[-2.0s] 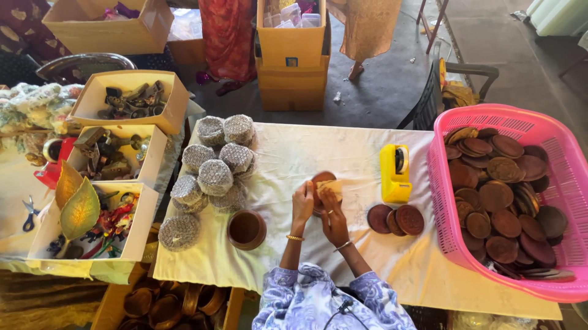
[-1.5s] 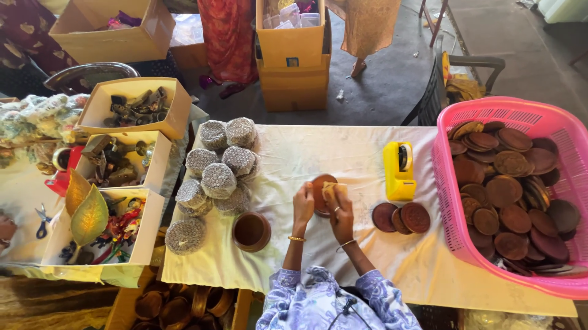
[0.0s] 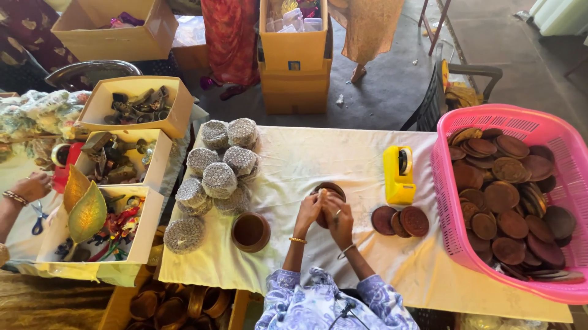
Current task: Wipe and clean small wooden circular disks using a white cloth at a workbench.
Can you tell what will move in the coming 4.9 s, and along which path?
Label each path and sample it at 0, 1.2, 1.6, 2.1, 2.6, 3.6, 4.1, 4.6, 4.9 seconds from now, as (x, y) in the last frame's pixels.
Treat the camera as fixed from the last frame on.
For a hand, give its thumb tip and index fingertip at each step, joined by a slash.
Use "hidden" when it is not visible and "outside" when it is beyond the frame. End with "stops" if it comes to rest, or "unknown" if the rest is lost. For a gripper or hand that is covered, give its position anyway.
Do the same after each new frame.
white wiping cloth: (324, 195) (338, 188) (336, 189) (336, 189) (347, 198) (343, 198) (350, 201) (336, 191) (342, 193)
left hand: (325, 191)/(324, 197) (326, 204)/(327, 193) (327, 203)/(327, 193) (323, 200)/(324, 188) (327, 199)/(323, 192) (328, 202)/(326, 193) (329, 207)/(327, 201) (326, 200)/(326, 193) (324, 199)/(322, 190)
right hand: (325, 208)/(323, 199) (344, 193)/(341, 185) (338, 197)/(338, 187) (336, 196)/(335, 185) (346, 196)/(348, 188) (339, 197)/(339, 190) (347, 199)/(350, 193) (339, 196)/(341, 183) (339, 196)/(339, 187)

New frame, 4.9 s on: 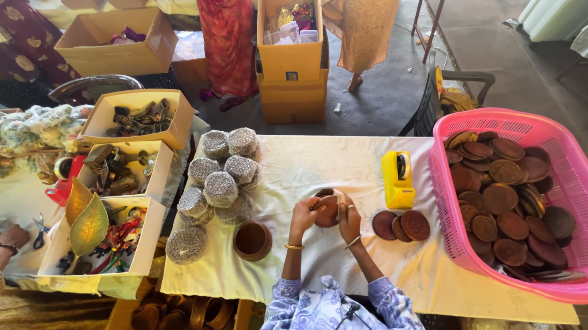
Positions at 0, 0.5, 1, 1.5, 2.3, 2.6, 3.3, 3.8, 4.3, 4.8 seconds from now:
white wiping cloth: (342, 200) (349, 204) (324, 203) (324, 198) (327, 199) (337, 204) (330, 210) (338, 205) (336, 211) (337, 213)
brown wooden disk: (327, 211) (334, 198) (326, 196) (325, 193) (319, 204) (326, 213) (329, 217) (333, 219) (326, 200) (338, 230)
left hand: (324, 207)/(321, 198) (329, 198)/(324, 188) (312, 193)/(328, 189) (311, 193)/(336, 192) (318, 204)/(327, 199) (334, 231)/(334, 214) (328, 224)/(334, 212) (334, 228)/(335, 220) (330, 200)/(323, 194) (337, 219)/(341, 214)
right hand: (339, 203)/(338, 195) (349, 204)/(358, 195) (331, 207)/(339, 192) (324, 214)/(327, 196) (328, 205)/(328, 192) (337, 204)/(335, 190) (335, 207)/(328, 199) (344, 201)/(332, 199) (332, 212)/(345, 200) (341, 203)/(330, 211)

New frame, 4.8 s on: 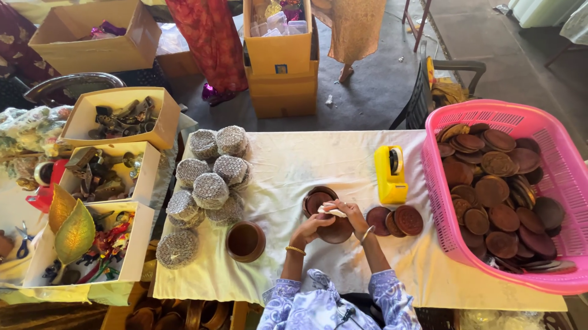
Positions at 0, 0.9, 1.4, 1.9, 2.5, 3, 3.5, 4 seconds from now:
white wiping cloth: (333, 212) (330, 211) (326, 211) (331, 213) (335, 211) (332, 205) (322, 206) (316, 207)
brown wooden disk: (334, 228) (332, 227) (316, 202) (330, 231) (326, 204) (318, 196) (319, 202) (317, 198)
left hand: (333, 218)/(337, 213) (326, 214)/(330, 218) (310, 199)/(314, 199) (326, 213)/(329, 219) (299, 193)/(319, 207) (315, 199)/(318, 200) (314, 196)/(322, 194) (299, 198)/(310, 191)
right hand: (336, 202)/(326, 210) (336, 211)/(330, 205) (322, 212)/(332, 196) (337, 201)/(322, 208) (324, 210)/(323, 205) (333, 207)/(340, 190) (325, 211)/(328, 193) (315, 216)/(314, 198)

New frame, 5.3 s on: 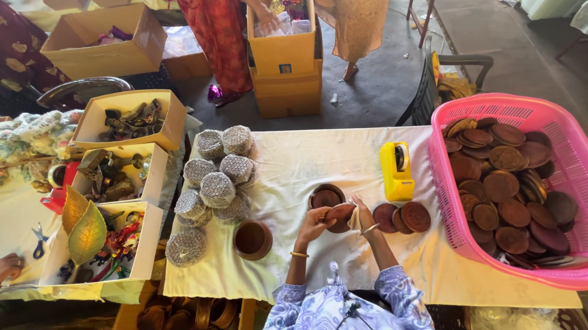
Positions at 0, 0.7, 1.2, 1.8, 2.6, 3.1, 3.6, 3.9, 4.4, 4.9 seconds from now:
white wiping cloth: (354, 216) (364, 220) (346, 216) (345, 219) (353, 216) (343, 198) (319, 201) (335, 198) (343, 199) (336, 198)
brown wooden disk: (340, 217) (349, 221) (330, 209) (334, 208) (339, 214) (334, 204) (327, 202) (326, 206) (330, 205) (330, 210)
left hand: (336, 220)/(337, 212) (343, 224)/(346, 216) (322, 203)/(330, 204) (328, 203)/(334, 215) (336, 207)/(343, 211) (345, 211)/(335, 189) (308, 199)/(328, 196) (310, 202)/(332, 195) (316, 199)/(336, 196) (316, 201)/(335, 197)
right hand: (353, 194)/(344, 208) (365, 191)/(346, 197) (344, 197)/(344, 209) (351, 197)/(348, 203) (344, 202)/(338, 200) (348, 200)/(348, 191) (317, 217)/(320, 202) (332, 204)/(338, 192) (338, 197)/(347, 189) (333, 197)/(334, 190)

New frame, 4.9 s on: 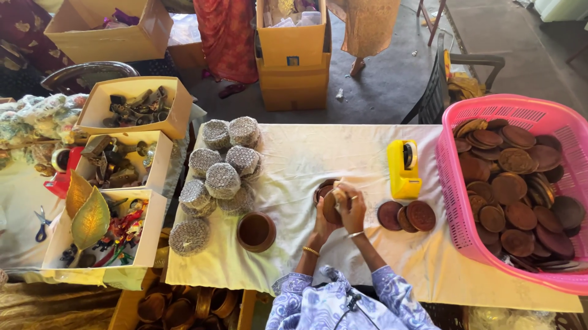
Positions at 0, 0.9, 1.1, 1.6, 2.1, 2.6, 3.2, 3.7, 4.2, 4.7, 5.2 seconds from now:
white wiping cloth: (340, 195) (331, 197) (338, 198) (332, 199) (322, 204) (353, 208) (360, 205) (360, 205) (360, 190) (353, 186) (356, 195)
left hand: (319, 198)/(338, 194) (315, 199)/(325, 199) (324, 201)/(328, 196) (315, 197)/(322, 202) (307, 198)/(316, 197) (312, 204)/(312, 201) (321, 208)/(317, 201) (320, 208)/(317, 203) (322, 207)/(321, 202) (327, 212)/(325, 207) (332, 216)/(329, 210)
right hand: (338, 194)/(339, 188) (334, 202)/(336, 197) (335, 202)/(334, 193) (327, 213)/(324, 204) (321, 216)/(317, 208) (365, 200)/(366, 198) (343, 212)/(342, 215) (344, 212)/(339, 213) (354, 201)/(373, 177) (350, 201)/(362, 189) (362, 196)/(366, 199)

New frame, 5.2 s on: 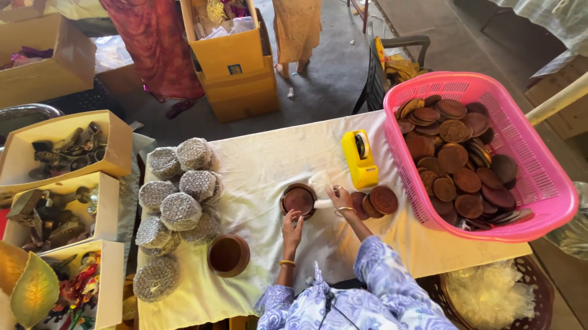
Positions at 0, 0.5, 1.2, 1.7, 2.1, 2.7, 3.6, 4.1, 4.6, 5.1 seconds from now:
white wiping cloth: (322, 190) (362, 213) (366, 214) (359, 195) (359, 194) (309, 194) (297, 180) (304, 188) (312, 186) (285, 183)
dark reddish wooden disk: (359, 205) (359, 205) (359, 205) (359, 205) (354, 203) (301, 201) (294, 192) (303, 195) (308, 189) (281, 194)
left hand: (302, 216)/(299, 211) (302, 215)/(300, 211) (303, 215)/(301, 211) (303, 217)/(301, 211) (301, 215)/(301, 211) (289, 193)/(310, 186) (281, 185)/(293, 176) (292, 191)/(300, 180) (294, 181)/(306, 174) (274, 184)/(281, 179)
right hand: (327, 190)/(332, 191) (374, 213)/(370, 213) (361, 224)/(357, 209) (360, 198)/(360, 193) (341, 209)/(363, 189) (299, 204)/(310, 184) (300, 187)/(294, 176) (314, 183)/(311, 170) (312, 185)/(310, 177) (290, 193)/(288, 182)

